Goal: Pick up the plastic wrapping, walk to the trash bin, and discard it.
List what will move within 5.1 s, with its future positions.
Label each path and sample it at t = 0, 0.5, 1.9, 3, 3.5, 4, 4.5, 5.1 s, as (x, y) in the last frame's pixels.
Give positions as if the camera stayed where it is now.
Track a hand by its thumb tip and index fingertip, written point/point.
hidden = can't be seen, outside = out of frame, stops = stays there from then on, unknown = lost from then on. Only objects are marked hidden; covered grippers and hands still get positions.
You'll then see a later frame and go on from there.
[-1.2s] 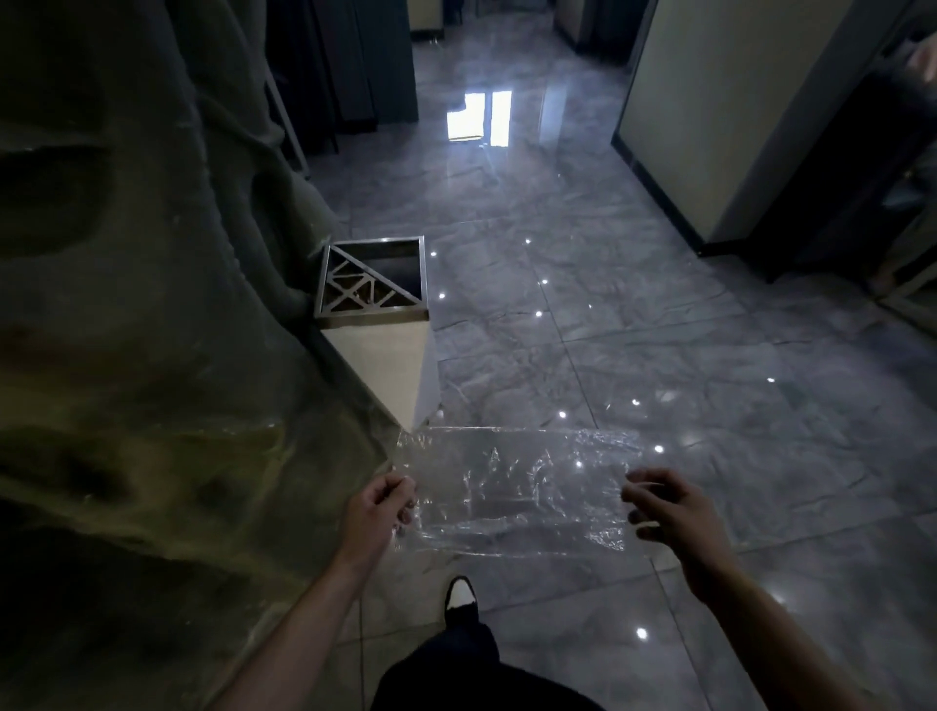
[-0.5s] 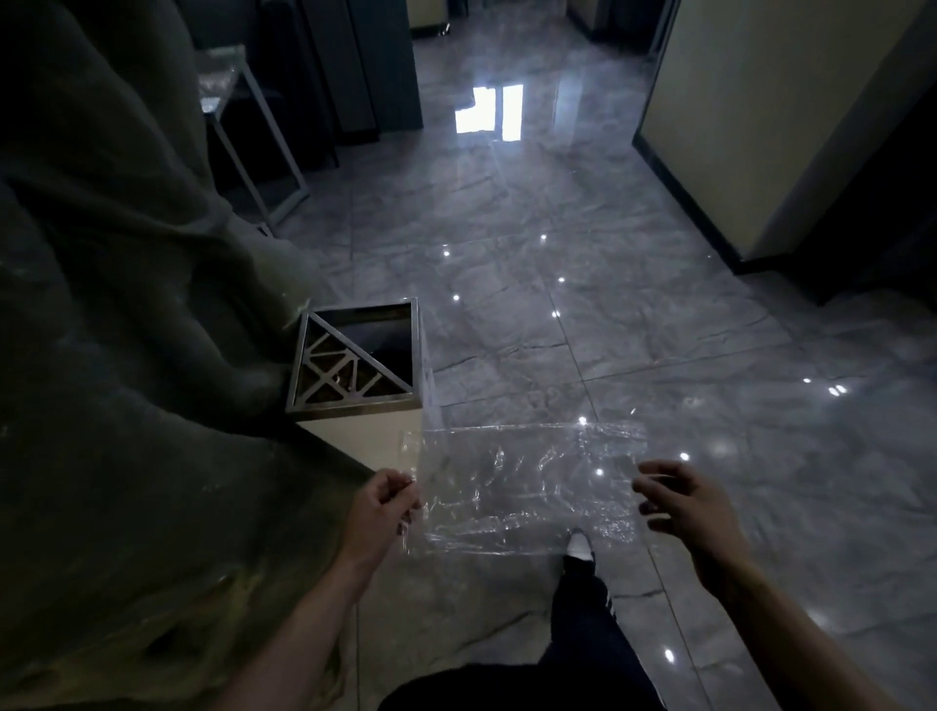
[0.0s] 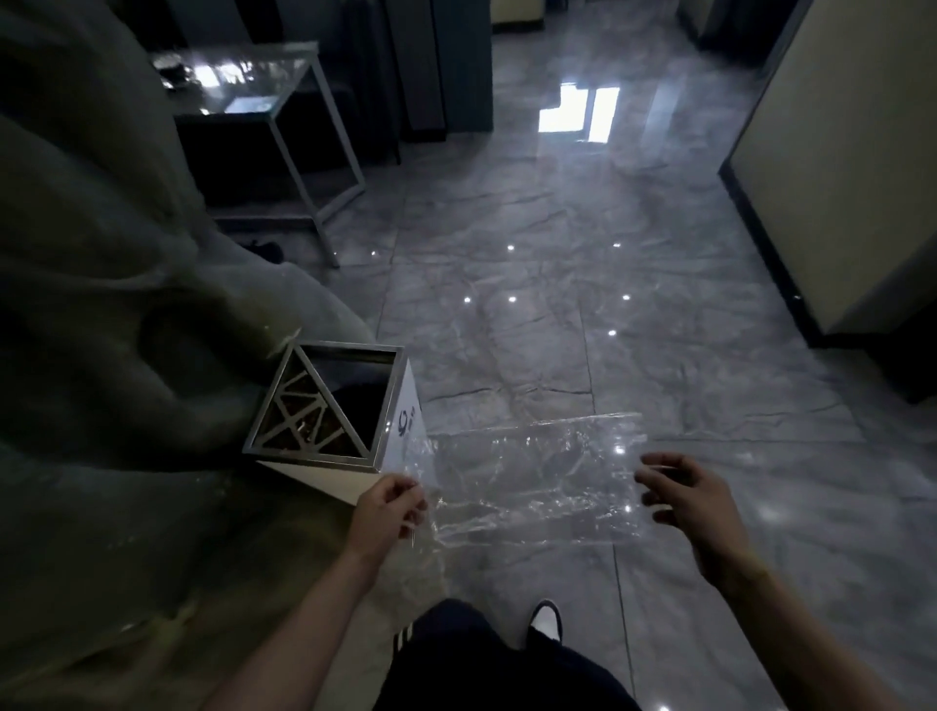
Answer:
clear plastic wrapping: (530, 481) (476, 355) (404, 342) (396, 344) (375, 356) (381, 379) (382, 387) (377, 395)
left hand: (418, 493)/(421, 496) (406, 415)/(409, 413) (380, 368)/(400, 368) (401, 378)/(400, 374) (372, 389)/(367, 381) (385, 397)/(375, 399) (387, 409)/(355, 412) (400, 426)/(358, 433)
right hand: (640, 470)/(640, 458) (544, 338)/(540, 332) (384, 315)/(382, 325) (395, 310)/(379, 313) (372, 328)/(366, 336) (375, 356)/(373, 366) (394, 366)/(372, 371) (396, 369)/(367, 373)

